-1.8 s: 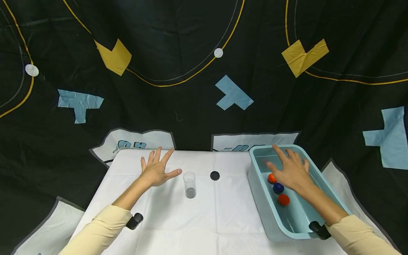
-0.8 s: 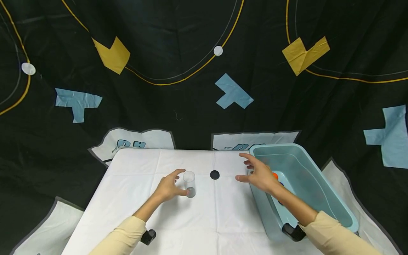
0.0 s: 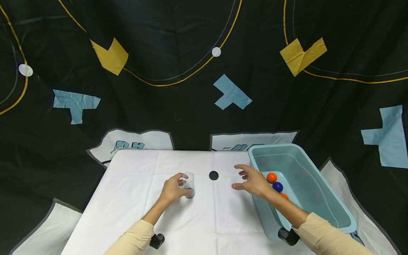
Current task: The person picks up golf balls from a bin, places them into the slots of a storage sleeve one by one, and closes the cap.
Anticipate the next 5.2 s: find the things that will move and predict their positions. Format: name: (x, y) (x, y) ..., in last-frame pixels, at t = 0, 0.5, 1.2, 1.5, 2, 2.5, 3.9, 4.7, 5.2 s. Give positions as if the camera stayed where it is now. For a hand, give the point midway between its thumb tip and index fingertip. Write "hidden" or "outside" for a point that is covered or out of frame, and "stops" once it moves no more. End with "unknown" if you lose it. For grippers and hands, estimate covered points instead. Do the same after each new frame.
right hand: (234, 177) (236, 171) (249, 158) (259, 154) (273, 160) (279, 168) (285, 190) (282, 195) (284, 196)

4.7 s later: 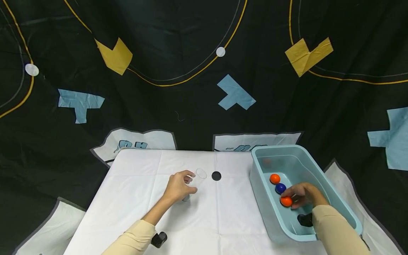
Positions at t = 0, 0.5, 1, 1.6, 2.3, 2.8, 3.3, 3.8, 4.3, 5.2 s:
clear plastic sleeve: (194, 183) (193, 184) (194, 184) (193, 184) (194, 184) (195, 184) (198, 180) (202, 179) (205, 180) (208, 180)
orange golf ball: (286, 201) (283, 200) (282, 200) (288, 198) (286, 178) (276, 169) (259, 160) (239, 162) (224, 167) (205, 182)
left hand: (196, 183) (196, 184) (196, 184) (196, 184) (196, 183) (198, 183) (202, 179) (207, 178) (211, 179) (212, 179)
right hand: (285, 197) (287, 198) (283, 197) (288, 195) (284, 177) (274, 167) (258, 158) (238, 160) (223, 166) (220, 169)

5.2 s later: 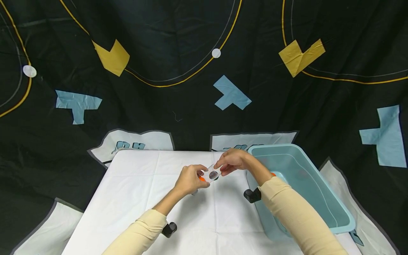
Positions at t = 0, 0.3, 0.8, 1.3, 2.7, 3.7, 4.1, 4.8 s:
clear plastic sleeve: (205, 179) (204, 179) (200, 180) (199, 180) (195, 181) stops
orange golf ball: (202, 181) (197, 189) (193, 190) (192, 192) (188, 192) stops
left hand: (209, 178) (208, 178) (204, 178) (203, 179) (198, 180) stops
right hand: (217, 168) (217, 168) (238, 155) (267, 153) (278, 174) stops

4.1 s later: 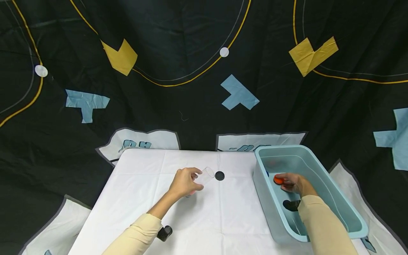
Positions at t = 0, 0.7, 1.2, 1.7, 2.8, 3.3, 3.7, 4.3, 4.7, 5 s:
clear plastic sleeve: (198, 181) (198, 181) (198, 181) (200, 181) (207, 182) (210, 181) stops
orange golf ball: (191, 192) (191, 191) hidden hidden (200, 193) (202, 192) stops
orange golf ball: (279, 180) (280, 179) (282, 172) (288, 164) (273, 151) (250, 154) (232, 165) (225, 170) (225, 171) (220, 176)
left hand: (203, 180) (202, 179) (202, 180) (203, 180) (211, 182) (214, 181) (215, 180) stops
right hand: (281, 178) (283, 177) (284, 172) (289, 163) (271, 149) (248, 152) (230, 164) (224, 170) stops

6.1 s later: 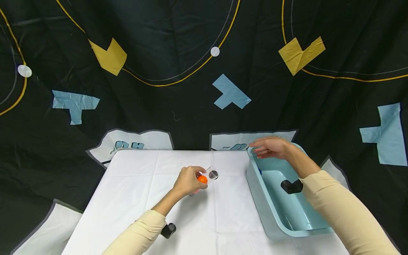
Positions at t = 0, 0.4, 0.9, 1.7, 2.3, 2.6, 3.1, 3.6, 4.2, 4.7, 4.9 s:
clear plastic sleeve: (203, 180) (201, 180) (197, 181) stops
orange golf ball: (196, 191) (194, 191) (191, 191) (190, 192) (188, 192) (187, 193) (187, 193) (187, 193) stops
orange golf ball: (202, 180) (201, 180) (197, 180) (196, 181) (194, 182) (194, 182) (193, 181) (193, 182) (194, 181) stops
blue golf ball: (260, 171) (260, 171) (260, 171) (260, 171) (260, 171) (260, 171) (260, 171) (261, 172) (265, 165) (272, 154) (272, 150)
left hand: (207, 179) (205, 180) (201, 179) (200, 180) (198, 180) (198, 181) (197, 180) (197, 181) (198, 181) stops
right hand: (251, 145) (267, 149) (266, 161) (265, 169) (261, 172) (260, 173) (260, 173) (261, 172) (268, 164) (274, 151) (273, 147)

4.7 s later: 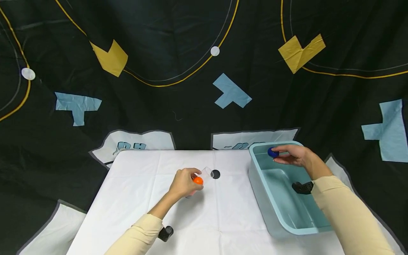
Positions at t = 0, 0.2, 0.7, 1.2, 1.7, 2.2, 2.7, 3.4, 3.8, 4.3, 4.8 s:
blue golf ball: (273, 152) (273, 149) (255, 148) (228, 162) (219, 169) (211, 175) (204, 176) (197, 177) stops
right hand: (275, 150) (274, 146) (254, 145) (228, 160) (218, 168) (215, 171) (219, 166) (219, 166) (218, 173) (217, 174) (216, 176)

